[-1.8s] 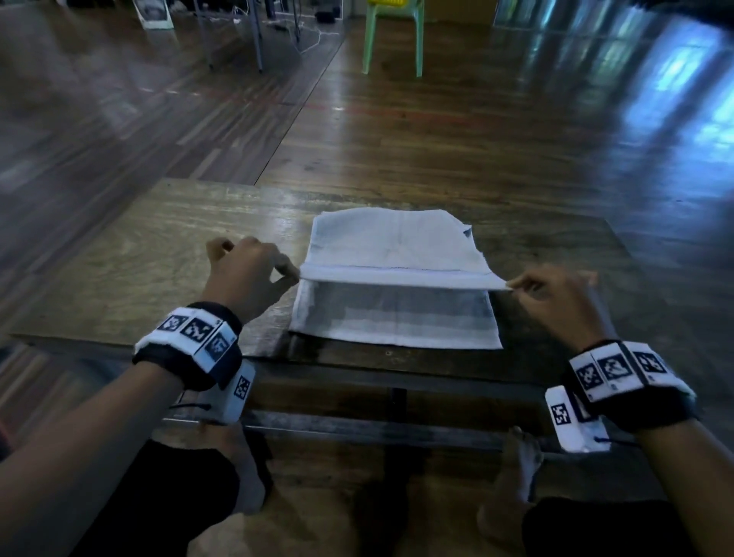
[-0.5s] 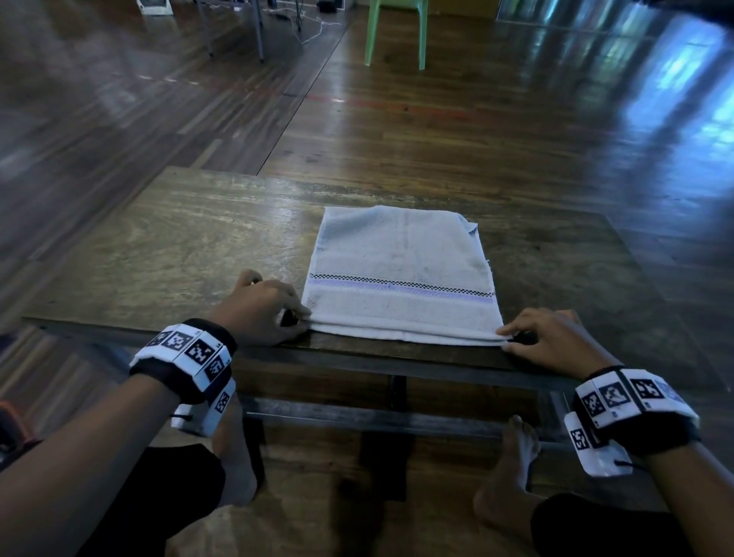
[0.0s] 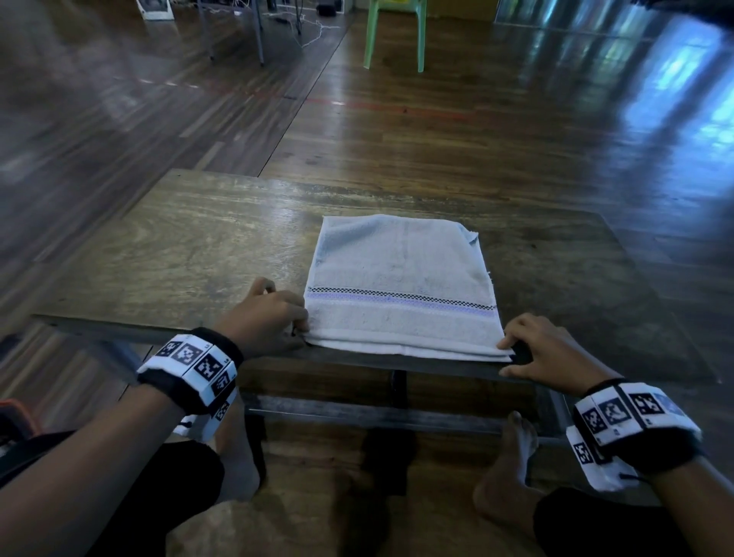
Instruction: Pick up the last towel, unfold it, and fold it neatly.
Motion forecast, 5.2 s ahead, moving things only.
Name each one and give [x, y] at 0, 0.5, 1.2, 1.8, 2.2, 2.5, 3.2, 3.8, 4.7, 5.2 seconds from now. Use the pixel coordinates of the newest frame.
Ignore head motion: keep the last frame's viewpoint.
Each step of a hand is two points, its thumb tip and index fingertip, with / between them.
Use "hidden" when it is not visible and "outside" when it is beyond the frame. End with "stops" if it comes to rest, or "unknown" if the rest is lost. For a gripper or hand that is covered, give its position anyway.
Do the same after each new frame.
white towel with checkered stripe: [401, 287] [412, 298] [457, 414] [411, 297] [402, 312] [402, 295] [401, 295] [397, 301] [398, 336] [404, 334]
left hand: [303, 336]/[304, 331] [295, 326]/[295, 322] [261, 211]/[267, 200] [295, 237]/[298, 231] [292, 352]/[296, 344] [302, 315]/[304, 313] [299, 318]/[304, 314] [291, 353]/[303, 325] [302, 284]/[299, 289] [373, 297]/[379, 274]
right hand: [501, 371]/[497, 349] [542, 365]/[538, 351] [711, 286]/outside [549, 267]/[546, 252] [511, 364]/[505, 352] [502, 340]/[498, 331] [506, 340]/[499, 328] [492, 364]/[486, 329] [501, 305]/[494, 306] [447, 299]/[442, 280]

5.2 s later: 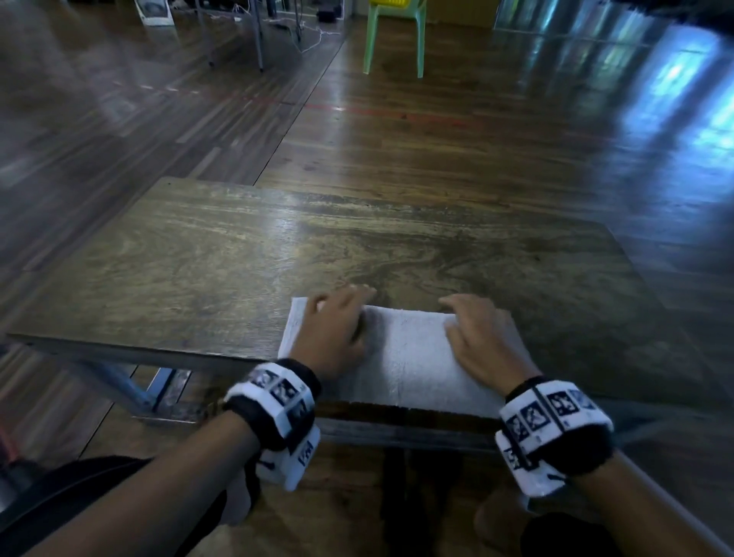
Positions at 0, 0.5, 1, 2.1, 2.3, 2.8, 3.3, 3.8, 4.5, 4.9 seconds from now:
white towel with checkered stripe: [401, 354] [398, 355] [393, 353] [366, 315] [372, 315] [419, 321] [385, 323] [370, 313] [403, 347] [417, 359]
left hand: [368, 316]/[375, 291] [365, 335]/[355, 299] [382, 382]/[377, 344] [424, 423]/[435, 376] [443, 412]/[444, 395] [439, 376]/[432, 365] [332, 323]/[326, 328] [304, 294]/[295, 301] [349, 295]/[340, 300] [372, 295]/[377, 294]
right hand: [447, 318]/[441, 296] [434, 344]/[444, 311] [462, 357]/[461, 342] [466, 317]/[467, 312] [475, 320]/[476, 319] [530, 309]/[512, 287] [417, 264]/[410, 257] [366, 251]/[370, 257] [422, 300]/[418, 298] [457, 310]/[454, 304]

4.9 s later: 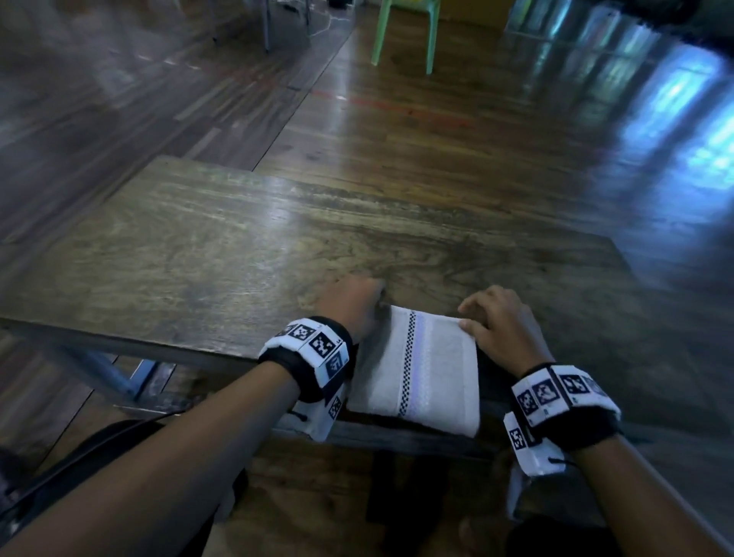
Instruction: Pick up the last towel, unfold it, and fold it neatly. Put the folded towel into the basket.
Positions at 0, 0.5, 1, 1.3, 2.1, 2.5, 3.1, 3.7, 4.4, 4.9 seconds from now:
white towel with checkered stripe: [419, 368] [421, 363] [424, 337] [424, 337] [424, 337] [430, 358] [417, 484] [228, 330] outside outside
left hand: [378, 299]/[382, 297] [415, 350]/[402, 334] [415, 317]/[412, 283] [379, 309]/[381, 280] [380, 332]/[361, 347] [383, 341]/[368, 351] [372, 459]/[372, 440] unknown
right hand: [464, 319]/[461, 312] [437, 346]/[441, 320] [439, 324]/[447, 295] [449, 325]/[459, 295] [463, 335]/[469, 351] [472, 353]/[469, 352] [482, 474]/[469, 457] [451, 248]/[407, 209] outside outside

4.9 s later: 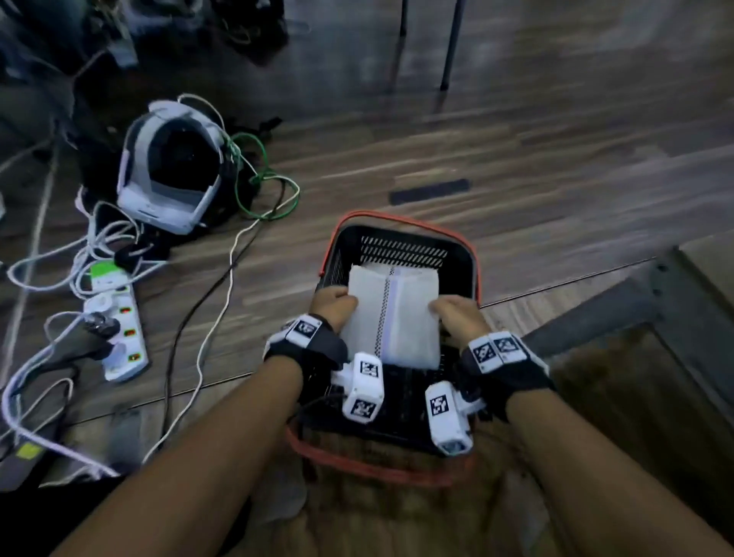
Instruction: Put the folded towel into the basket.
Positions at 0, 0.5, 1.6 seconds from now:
white towel with checkered stripe: [393, 315] [396, 292] [394, 294]
left hand: [355, 304]/[364, 305] [362, 280]/[369, 276] [382, 289]/[378, 266]
right hand: [429, 307]/[423, 307] [426, 284]/[422, 288] [402, 297]/[420, 277]

